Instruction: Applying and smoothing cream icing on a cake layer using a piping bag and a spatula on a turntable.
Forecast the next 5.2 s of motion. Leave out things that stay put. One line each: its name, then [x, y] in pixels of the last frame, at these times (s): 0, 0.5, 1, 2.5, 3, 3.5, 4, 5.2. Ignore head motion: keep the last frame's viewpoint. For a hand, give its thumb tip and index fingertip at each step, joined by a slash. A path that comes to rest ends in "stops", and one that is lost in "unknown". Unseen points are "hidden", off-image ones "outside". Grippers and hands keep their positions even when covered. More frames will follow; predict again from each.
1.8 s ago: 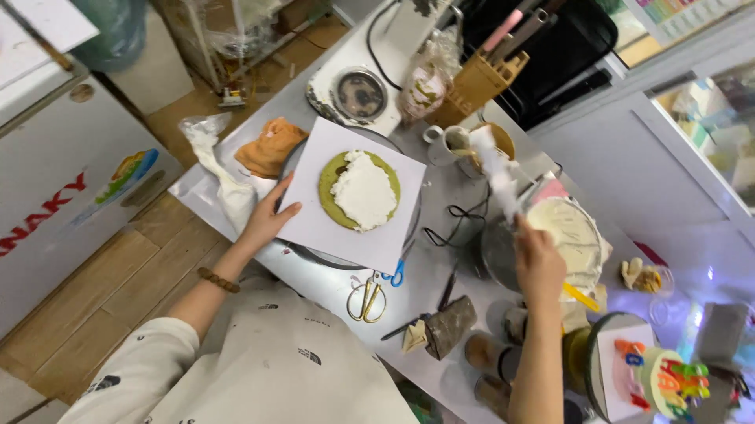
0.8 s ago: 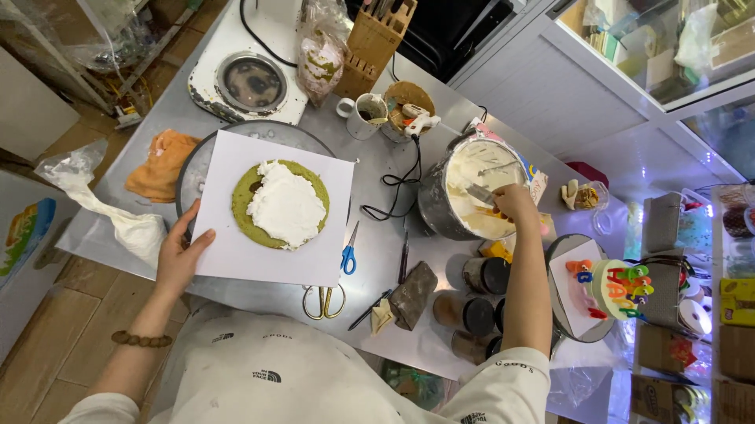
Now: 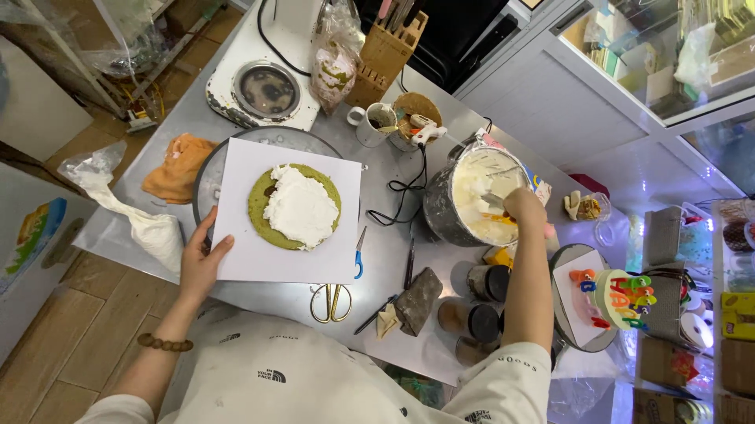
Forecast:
offset spatula with pink handle: [505, 205] [437, 222] [342, 236] [358, 230] [346, 222] [366, 203] [352, 221] [337, 216]
square white cake board: [287, 212] [292, 210] [292, 215] [295, 216] [295, 216] [295, 214] [302, 219] [296, 215]
left hand: [232, 240]/[217, 210] [238, 237]/[221, 206] [242, 242]/[224, 210] [248, 245]/[227, 217] [251, 247]/[230, 218] [247, 242]/[227, 213] [249, 238]/[233, 207] [250, 242]/[231, 213]
right hand: [509, 203]/[510, 206] [456, 263]/[451, 237] [357, 263]/[347, 244] [376, 260]/[369, 245] [369, 251]/[364, 238] [387, 228]/[386, 218] [376, 240]/[364, 227] [361, 242]/[355, 226]

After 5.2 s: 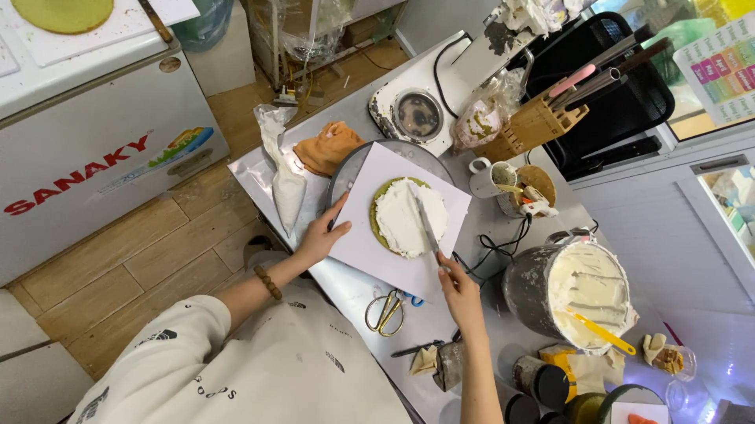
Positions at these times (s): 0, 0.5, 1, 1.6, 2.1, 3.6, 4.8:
offset spatula with pink handle: [432, 238] [420, 267] [428, 264] [446, 240] [427, 243] [449, 246] hidden
square white cake board: [398, 220] [400, 220] [400, 220] [400, 220] [400, 219] [398, 216] [392, 195]
green cake layer with white cream: [408, 217] [409, 215] [409, 216] [409, 214] [409, 214] [406, 212] [399, 193]
left hand: [350, 225]/[347, 194] [351, 224]/[347, 193] [351, 227]/[346, 196] [349, 220]/[348, 190] [350, 220]/[348, 190] [348, 219]/[343, 188] [320, 179]/[322, 147]
right hand: [443, 271]/[443, 255] [434, 297]/[430, 275] [441, 297]/[441, 276] [456, 262]/[455, 249] [436, 268]/[440, 253] [448, 273]/[456, 257] unknown

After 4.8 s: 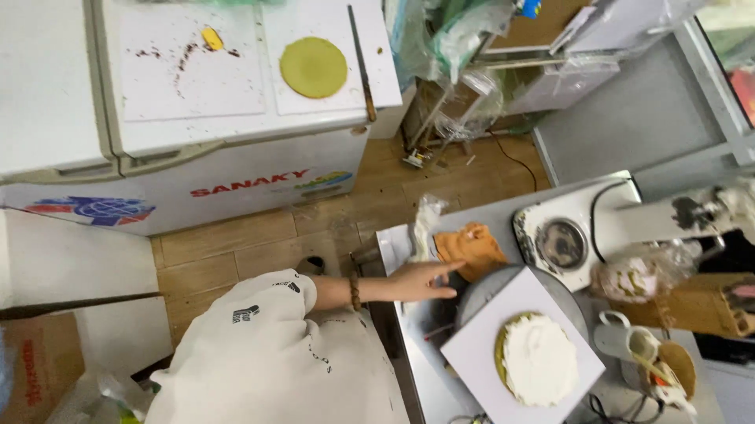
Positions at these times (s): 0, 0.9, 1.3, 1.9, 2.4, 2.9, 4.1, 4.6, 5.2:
offset spatula with pink handle: hidden outside outside outside outside [540, 412] outside outside outside
plain green sponge cake layer: [313, 67] [305, 53] [393, 52] [537, 332] [535, 332] [521, 327] [528, 329] stops
piping bag of white cream: [421, 241] [421, 241] [421, 241] [421, 241] [421, 241] [421, 241] [421, 241] [400, 236] [444, 267]
left hand: [449, 285]/[459, 254] [326, 56]/[326, 44] [398, 49]/[403, 51] [548, 310]/[556, 308] [522, 346]/[562, 334] [505, 363]/[543, 360] [401, 246]/[400, 228] [411, 256]/[391, 235] [429, 298]/[452, 261]

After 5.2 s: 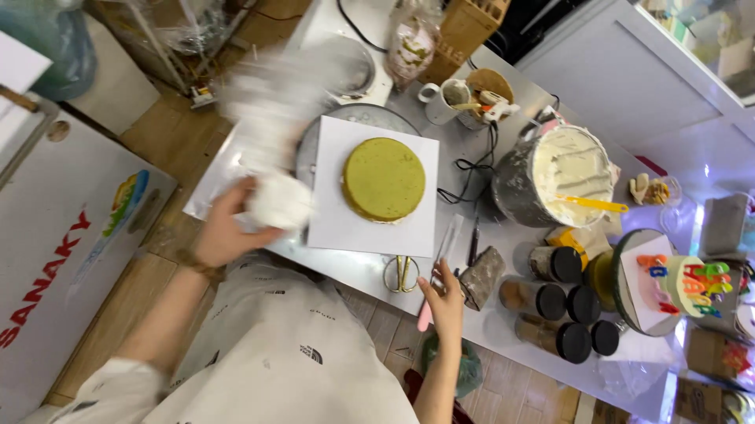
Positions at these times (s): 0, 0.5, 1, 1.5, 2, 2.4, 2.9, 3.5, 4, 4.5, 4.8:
square white cake board: [374, 186] [374, 186] [387, 187] [396, 184] [399, 167] [399, 160] [400, 178] [373, 182] [380, 159] [400, 169] [393, 186]
round grey cake turntable: [360, 167] [360, 167] [360, 167] [382, 166] [382, 172] stops
plain green sponge cake layer: [385, 179] [385, 179] [397, 175] [406, 171] [403, 160] [401, 155] [406, 166] [386, 176] [386, 159] [405, 160] [402, 172]
piping bag of white cream: [276, 194] [370, 310] [424, 369] [454, 316] [446, 263] [439, 242] [454, 259] [449, 265] [448, 247] [458, 254] [464, 266]
left hand: [283, 232]/[272, 184] [337, 302]/[364, 270] [364, 229]/[395, 195] [346, 186]/[331, 146] [324, 196]/[332, 205] [324, 206]/[336, 210] [279, 165]/[292, 162] [255, 155]/[293, 168] [234, 162]/[279, 175] [241, 165]/[284, 179] [259, 164]/[300, 180]
right hand: [420, 284]/[441, 260] [405, 304]/[378, 291] [451, 386]/[457, 353] [482, 316]/[474, 316] [487, 271]/[460, 270] [482, 248]/[456, 251] [501, 271]/[473, 272] [500, 267]/[470, 274] [497, 245]/[468, 254] [509, 257]/[480, 262] [518, 269]/[486, 274]

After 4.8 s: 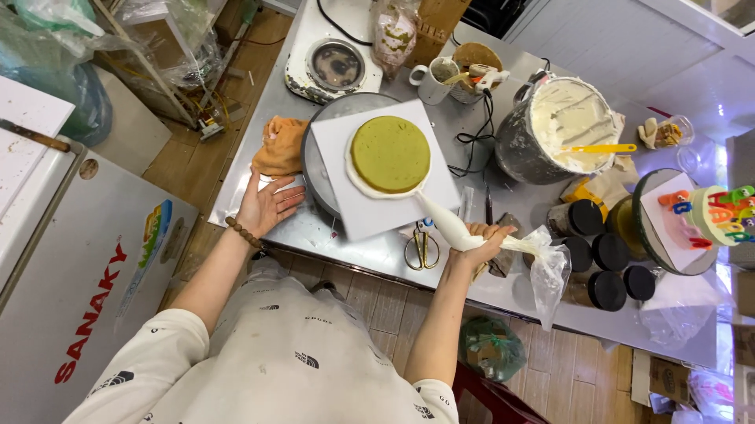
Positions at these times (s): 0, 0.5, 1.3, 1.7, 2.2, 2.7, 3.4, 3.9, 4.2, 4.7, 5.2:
square white cake board: [385, 170] [364, 169] [368, 169] [360, 150] [386, 147] [381, 166] [372, 170] stops
round grey cake turntable: [372, 163] [373, 159] [377, 159] [376, 160] [376, 159] [373, 157] [371, 156] [358, 155] stops
plain green sponge cake layer: [390, 154] [376, 158] [380, 157] [370, 146] [385, 136] [391, 152] [383, 154] [375, 159] stops
piping bag of white cream: [466, 238] [478, 223] [456, 219] [457, 206] [466, 204] [482, 213] [489, 180] [454, 87] [414, 117] [487, 143] [436, 160]
left hand: [251, 166]/[295, 179] [277, 176]/[320, 192] [291, 185]/[332, 196] [240, 176]/[285, 168] [235, 179]/[284, 173] [257, 177]/[311, 178] [283, 185]/[326, 189] [257, 213]/[304, 209] [252, 213]/[299, 207] [262, 211]/[308, 210] [245, 212]/[289, 204]
right hand: [520, 231]/[489, 242] [523, 238]/[498, 219] [500, 215]/[472, 223] [505, 200]/[477, 210] [514, 196]/[486, 210] [533, 219]/[506, 218] [520, 164]/[489, 177] [453, 64]/[439, 86] [401, 92]/[392, 120] [488, 115]/[473, 140] [424, 134]/[419, 155]

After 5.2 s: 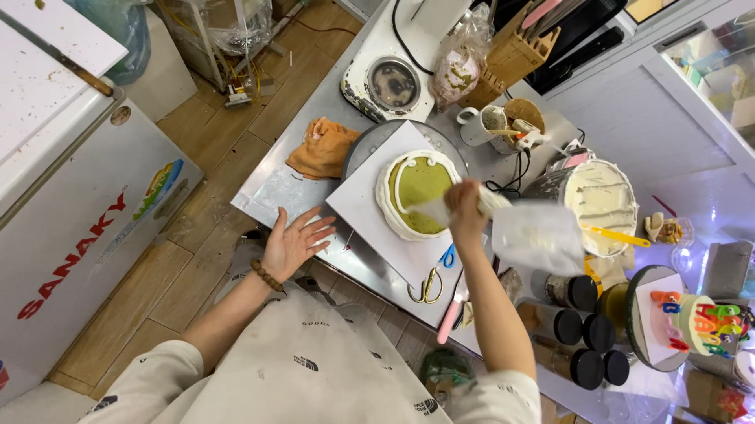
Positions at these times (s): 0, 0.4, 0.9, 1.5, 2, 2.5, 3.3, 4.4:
piping bag of white cream: [481, 208] [528, 166] [530, 155] [532, 199] [508, 240] [533, 214] [497, 170] [522, 166]
left hand: [280, 207]/[321, 208] [401, 194]/[404, 163] [546, 199]/[521, 163] [536, 214]/[559, 208] [514, 251]/[527, 248] [546, 240]/[561, 218] [327, 238]/[328, 219] [513, 183]/[525, 175]
right hand: [477, 180]/[465, 199] [515, 143]/[500, 152] [492, 168]/[500, 156] [504, 178]/[506, 166] [501, 173]/[501, 154] [492, 172]/[481, 160] [472, 146]/[458, 161] [453, 154]/[453, 140]

